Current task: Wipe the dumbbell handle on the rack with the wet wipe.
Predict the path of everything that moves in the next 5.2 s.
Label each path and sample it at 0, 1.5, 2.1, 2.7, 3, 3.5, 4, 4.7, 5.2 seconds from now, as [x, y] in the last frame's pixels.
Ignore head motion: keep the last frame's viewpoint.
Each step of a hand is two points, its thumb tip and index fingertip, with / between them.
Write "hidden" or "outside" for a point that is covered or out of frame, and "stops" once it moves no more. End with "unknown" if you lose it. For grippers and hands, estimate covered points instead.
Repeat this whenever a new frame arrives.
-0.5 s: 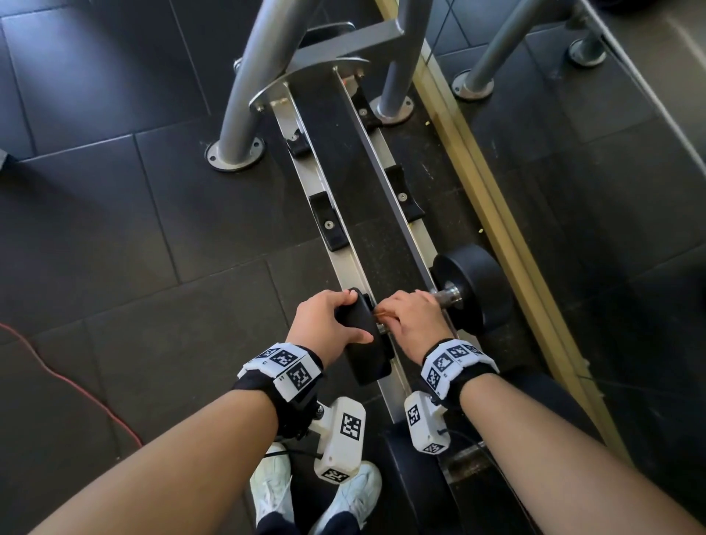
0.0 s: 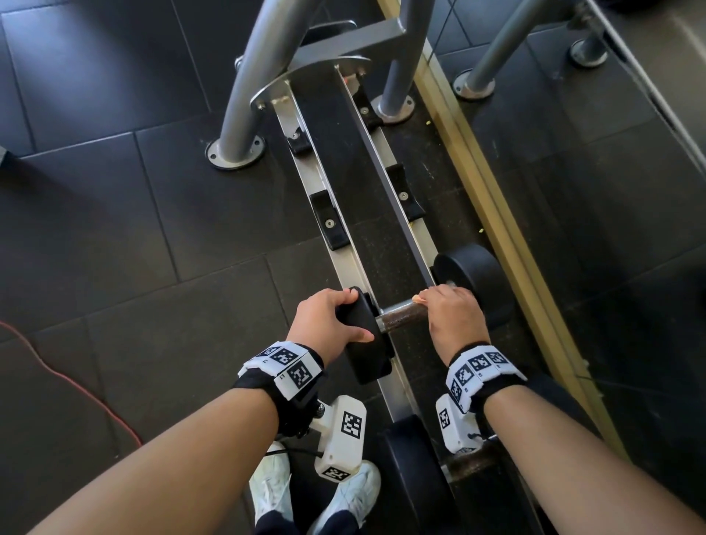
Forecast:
small orange-stained wet wipe: [418, 299] [431, 322] [429, 320] [420, 320] [415, 327] [441, 317] [413, 327] [436, 313] [424, 314]
right hand: [420, 314]/[419, 297] [432, 312]/[437, 318] [429, 320]/[436, 317] [424, 319]/[426, 318] [420, 323]/[423, 325] [441, 318]/[450, 316] [415, 330]/[419, 330] [440, 314]/[443, 306] [426, 309]/[423, 300]

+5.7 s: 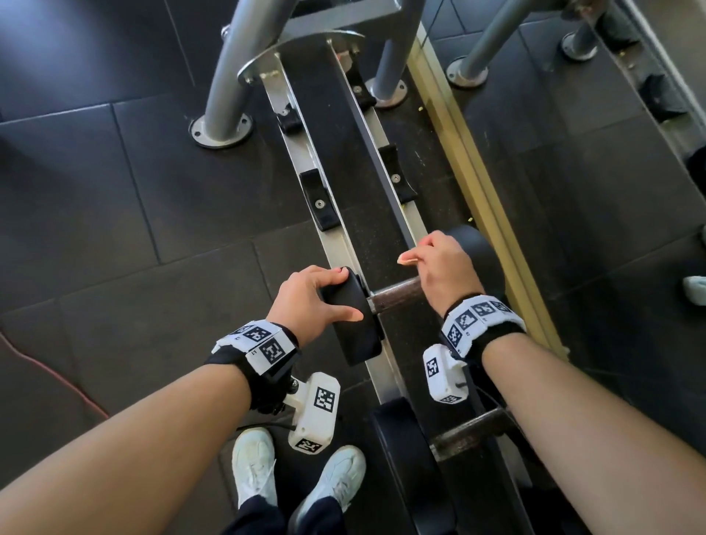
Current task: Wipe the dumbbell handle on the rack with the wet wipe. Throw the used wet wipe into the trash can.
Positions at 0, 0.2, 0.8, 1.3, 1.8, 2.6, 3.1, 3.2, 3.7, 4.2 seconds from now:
small orange-stained wet wipe: [408, 260] [402, 280] [381, 291] [376, 301] [505, 458] hidden hidden hidden hidden hidden
right hand: [414, 263]/[405, 256] [408, 284]/[400, 281] [389, 286]/[375, 288] [389, 295]/[370, 295] [407, 305]/[390, 304] unknown

